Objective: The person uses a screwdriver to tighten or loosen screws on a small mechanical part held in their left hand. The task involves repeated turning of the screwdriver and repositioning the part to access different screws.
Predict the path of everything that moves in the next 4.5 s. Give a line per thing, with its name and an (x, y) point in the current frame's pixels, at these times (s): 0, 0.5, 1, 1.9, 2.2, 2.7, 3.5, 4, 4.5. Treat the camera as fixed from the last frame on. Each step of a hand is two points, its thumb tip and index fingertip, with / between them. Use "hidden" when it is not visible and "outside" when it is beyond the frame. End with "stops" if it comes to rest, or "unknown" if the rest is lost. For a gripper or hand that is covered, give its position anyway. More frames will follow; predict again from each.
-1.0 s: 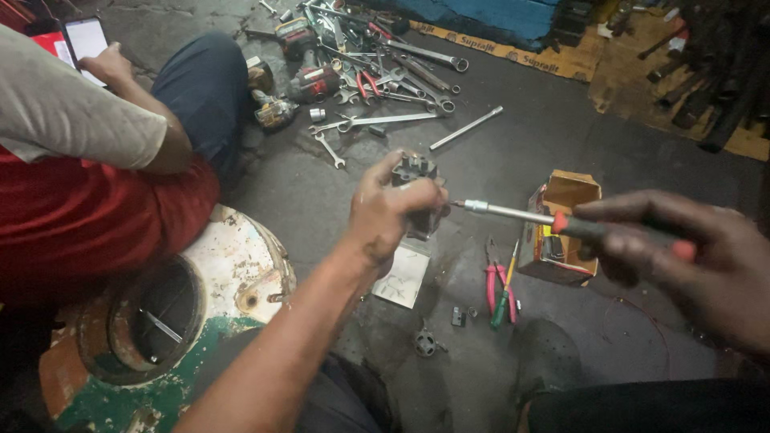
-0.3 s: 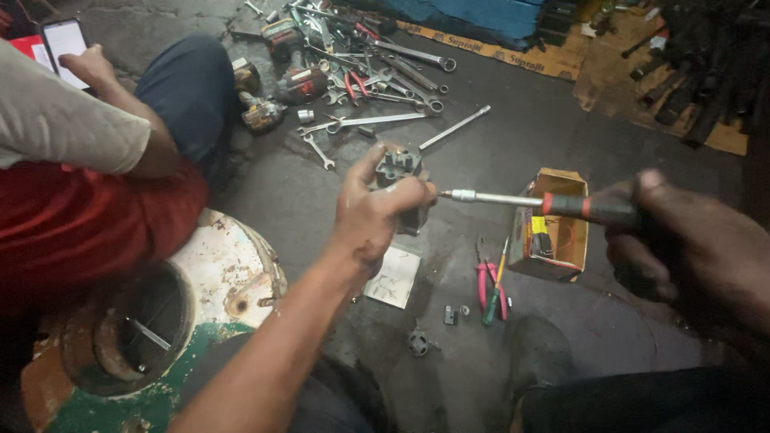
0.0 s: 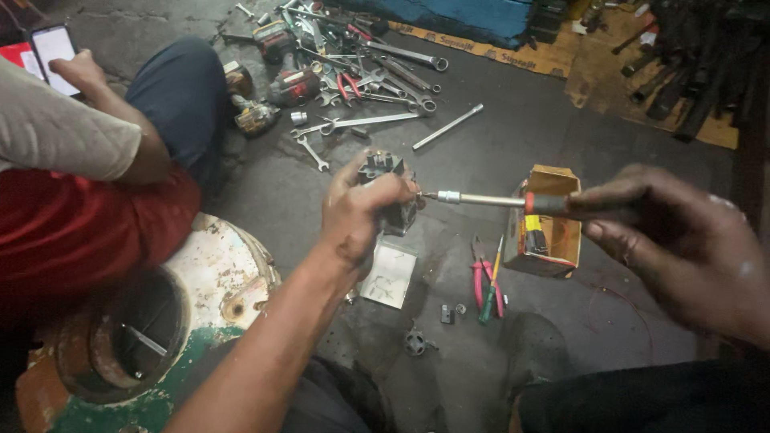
right hand: (598, 237)/(580, 209) (597, 221)/(582, 209) (612, 197)/(591, 199) (616, 198)/(606, 172) (610, 219)/(623, 173) (611, 206)/(619, 160) (612, 220)/(608, 179) (599, 223)/(601, 180) (595, 228)/(587, 196)

